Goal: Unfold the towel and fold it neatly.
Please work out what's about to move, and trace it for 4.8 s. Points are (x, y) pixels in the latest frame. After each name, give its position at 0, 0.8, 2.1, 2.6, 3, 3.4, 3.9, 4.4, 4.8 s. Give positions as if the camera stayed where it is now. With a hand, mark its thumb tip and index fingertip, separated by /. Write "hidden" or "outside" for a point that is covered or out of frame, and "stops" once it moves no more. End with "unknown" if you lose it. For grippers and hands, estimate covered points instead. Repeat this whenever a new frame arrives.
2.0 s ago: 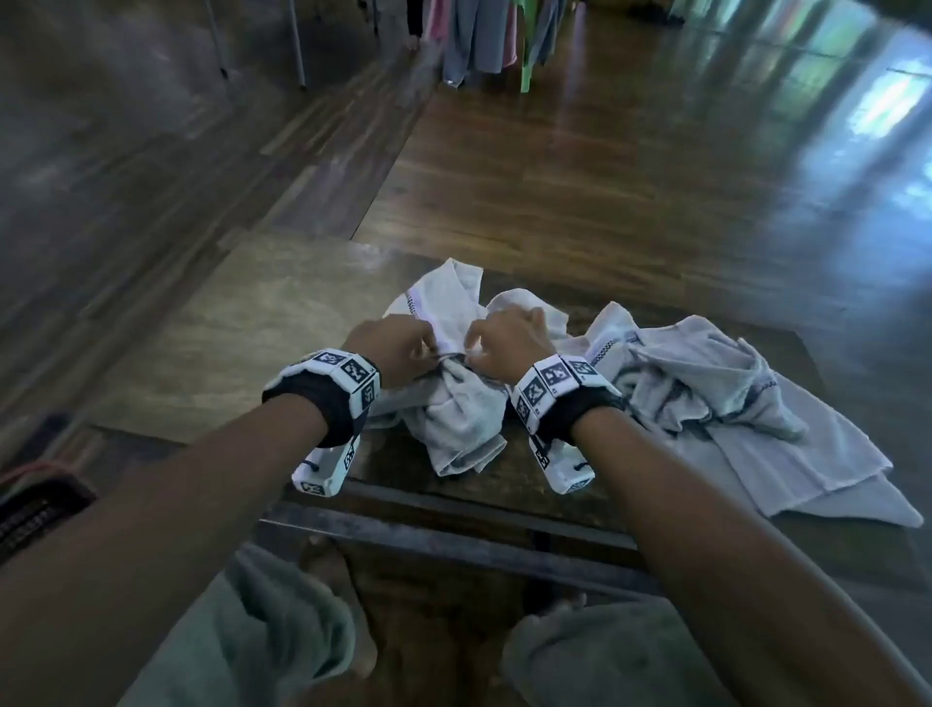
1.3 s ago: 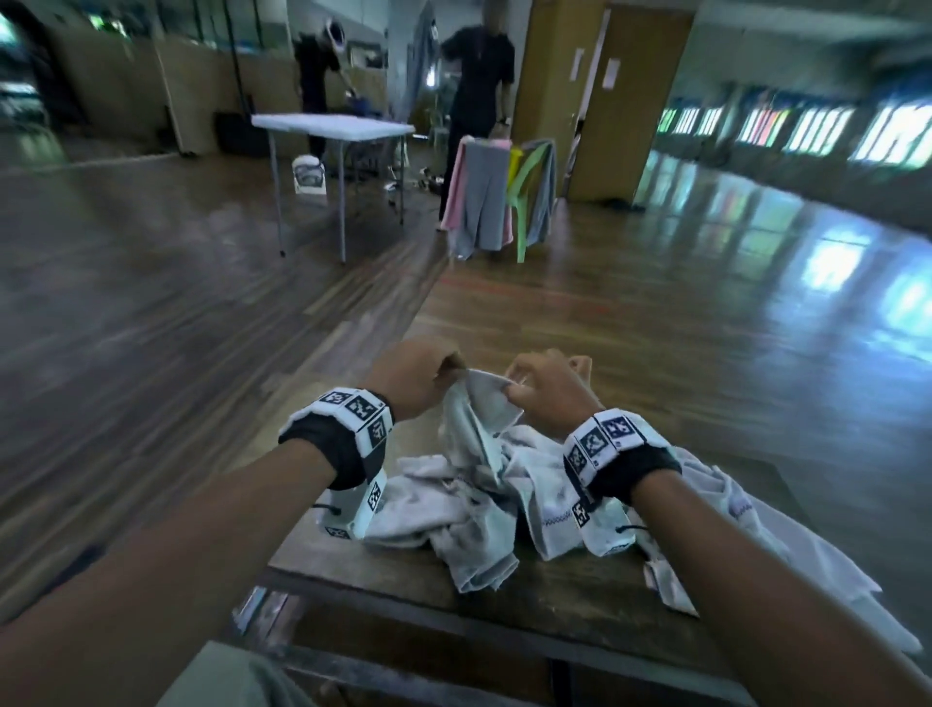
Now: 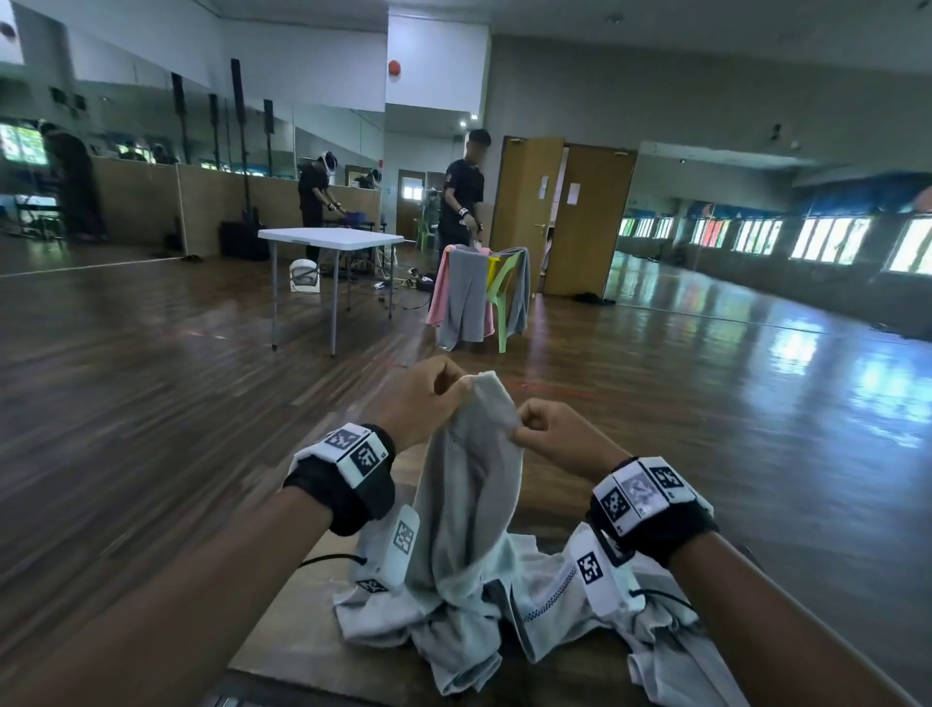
light grey towel with checkered stripe: (469, 488) (458, 484) (550, 360) (520, 415) (500, 487) (489, 601) (488, 602) (487, 577) (490, 559)
left hand: (472, 379)/(464, 391) (399, 349)/(399, 353) (415, 79)/(404, 75) (415, 206)/(410, 202) (409, 328)/(408, 323) (397, 564)/(388, 564) (411, 623)/(406, 636) (407, 578)/(410, 577) (398, 563)/(392, 568)
right hand: (508, 437)/(512, 438) (577, 465)/(570, 471) (766, 107)/(770, 104) (656, 232)/(657, 232) (628, 348)/(624, 349) (606, 573)/(596, 576) (574, 653)/(567, 656) (572, 603)/(565, 613) (592, 598)/(586, 596)

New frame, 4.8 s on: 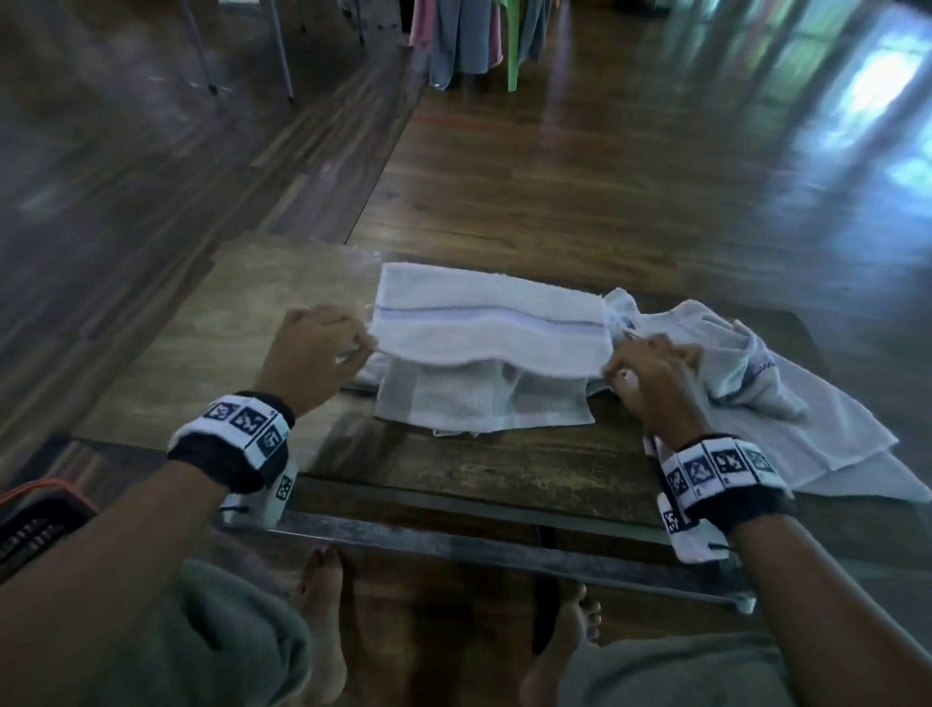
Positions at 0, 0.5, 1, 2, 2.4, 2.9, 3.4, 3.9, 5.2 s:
light grey towel with checkered stripe: (489, 338) (491, 355) (486, 358) (488, 356) (502, 323) (570, 264) (558, 329) (572, 409) (503, 392)
left hand: (367, 347)/(361, 352) (378, 409)/(375, 417) (377, 416)/(373, 423) (384, 416)/(380, 412) (362, 326)/(367, 318) (327, 21)/(314, 29) (248, 30)/(276, 30) (251, 88)/(290, 103) (344, 244)/(347, 238)
right hand: (615, 377)/(609, 376) (601, 424)/(592, 423) (593, 421)/(586, 417) (596, 411)/(591, 406) (652, 324)/(639, 317) (925, 58)/(898, 48) outside outside (709, 294)/(701, 298)

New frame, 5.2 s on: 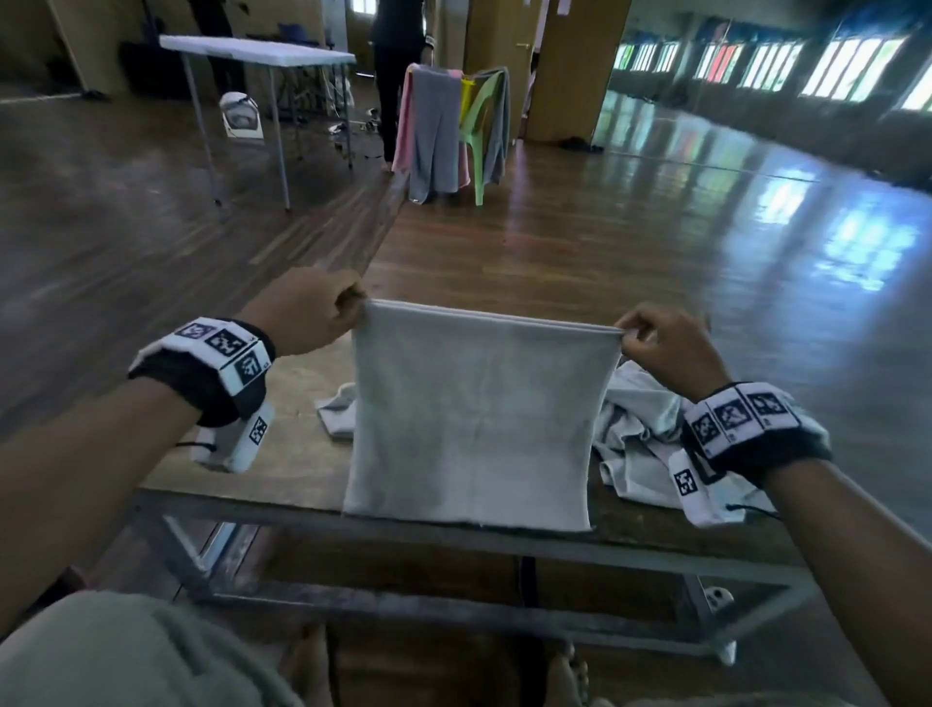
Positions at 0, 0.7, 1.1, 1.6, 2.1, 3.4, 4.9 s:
light grey towel with checkered stripe: (478, 415) (465, 461) (471, 467) (470, 469) (468, 471) (469, 501) (460, 506)
left hand: (356, 304)/(357, 301) (351, 516)/(356, 513) (369, 426)/(370, 425) (357, 500)/(361, 502) (355, 501)/(360, 501) (366, 442)/(363, 450) (420, 448)/(417, 448)
right hand: (624, 337)/(618, 338) (590, 522)/(575, 504) (587, 434)/(588, 435) (596, 529)/(585, 519) (590, 530)/(583, 521) (580, 459)/(572, 460) (508, 456)/(512, 457)

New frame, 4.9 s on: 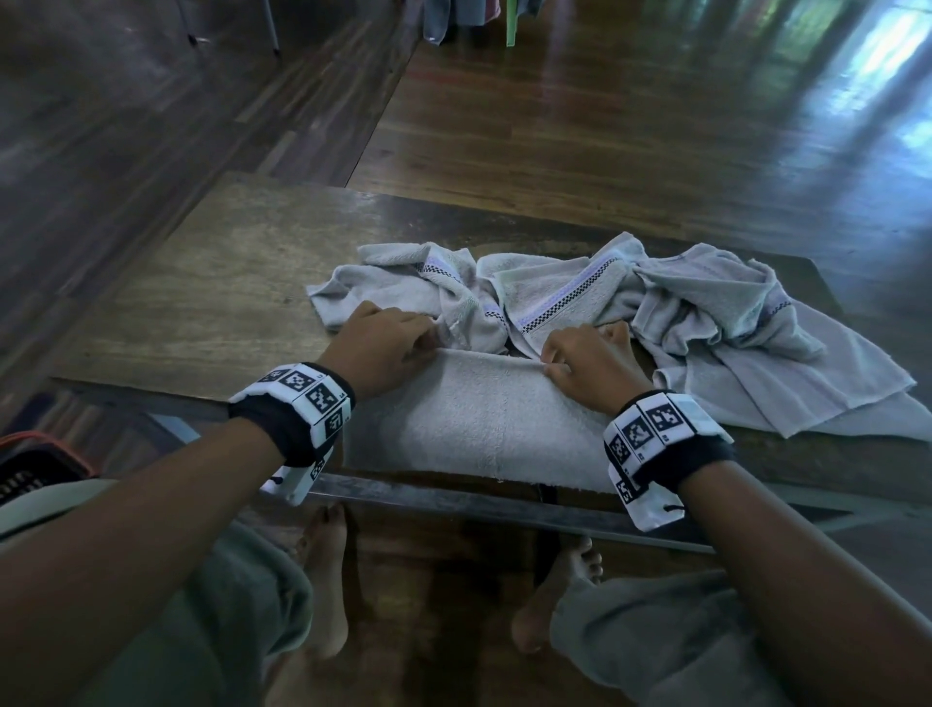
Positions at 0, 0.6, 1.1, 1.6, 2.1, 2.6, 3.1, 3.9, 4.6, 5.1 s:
light grey towel with checkered stripe: (481, 415) (471, 399) (454, 376) (442, 371) (486, 370) (449, 386) (415, 390) (401, 396) (469, 351) (540, 423)
left hand: (434, 348)/(430, 347) (453, 393)/(437, 349) (460, 388)/(452, 339) (544, 481)/(555, 437) (585, 439)/(580, 424) (435, 401)/(421, 402) (343, 383)/(336, 398) (330, 390)/(319, 408) (389, 277)/(389, 271) (495, 348)/(496, 345)
right hand: (541, 359)/(546, 360) (495, 414)/(495, 374) (580, 366)/(570, 346) (577, 364)/(578, 356) (636, 331)/(630, 325) (495, 311)/(482, 299) (392, 303)/(396, 303) (376, 327)/(398, 329) (537, 294)/(539, 272) (598, 372)/(603, 359)

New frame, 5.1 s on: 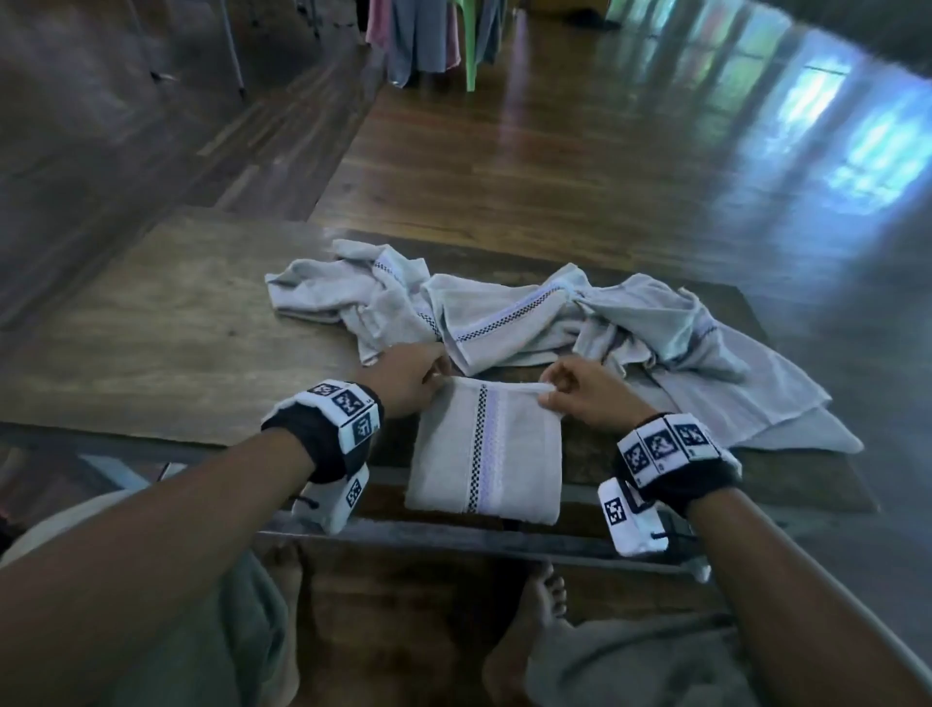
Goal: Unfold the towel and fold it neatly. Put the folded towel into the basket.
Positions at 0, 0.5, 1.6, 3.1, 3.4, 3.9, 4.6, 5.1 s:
light grey towel with checkered stripe: (486, 449) (489, 450) (492, 446) (492, 448) (486, 445) (465, 441) outside outside
left hand: (441, 376)/(443, 373) (445, 385)/(443, 386) (461, 372)/(469, 367) (446, 422)/(426, 441) (446, 403)/(430, 407) (394, 380)/(392, 360) outside outside
right hand: (540, 396)/(546, 385) (538, 397)/(537, 391) (540, 389)/(540, 390) (542, 432)/(571, 463) (538, 429)/(547, 440) (538, 402)/(529, 410) (152, 256)/(153, 255) outside

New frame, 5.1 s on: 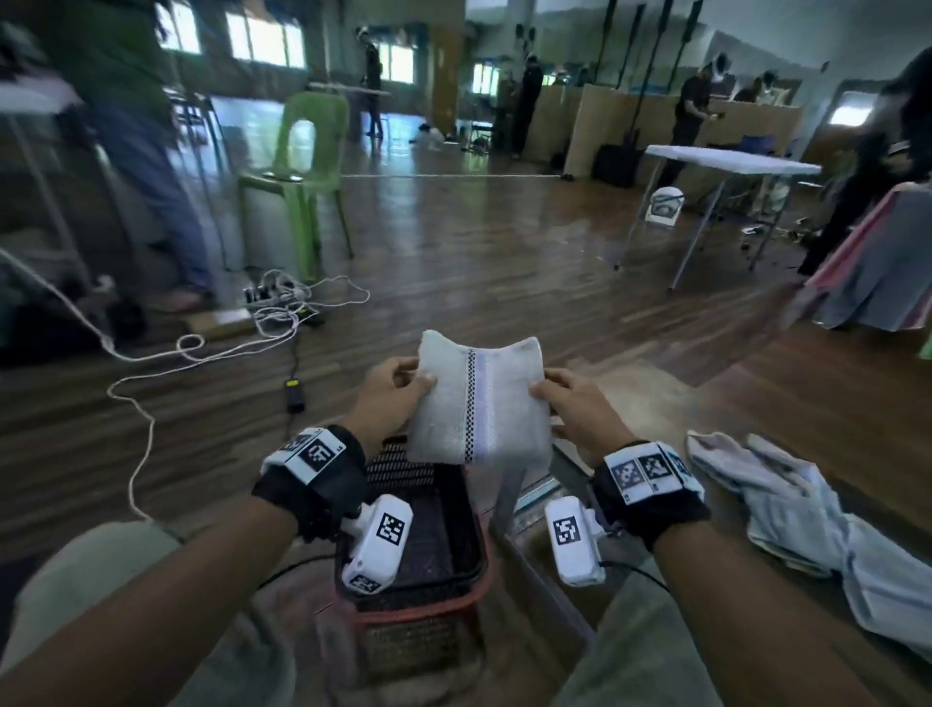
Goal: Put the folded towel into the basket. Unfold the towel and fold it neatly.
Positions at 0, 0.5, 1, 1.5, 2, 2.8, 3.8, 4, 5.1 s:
light grey towel with checkered stripe: (479, 402) (406, 439) (405, 501) (400, 503) (402, 504) (404, 480) hidden hidden hidden
left hand: (433, 370)/(428, 363) (371, 434)/(369, 428) (381, 499)/(377, 499) (376, 505)/(368, 500) (393, 508)/(385, 490) (398, 435)/(390, 439) (682, 359)/(659, 356) (799, 421)/(768, 410) (906, 592)/(888, 597)
right hand: (534, 387)/(527, 379) (443, 428)/(437, 424) (430, 492)/(430, 497) (427, 493)/(431, 489) (414, 509)/(421, 487) (427, 447)/(436, 448) (763, 393)/(773, 401) (915, 481)/(919, 495) outside

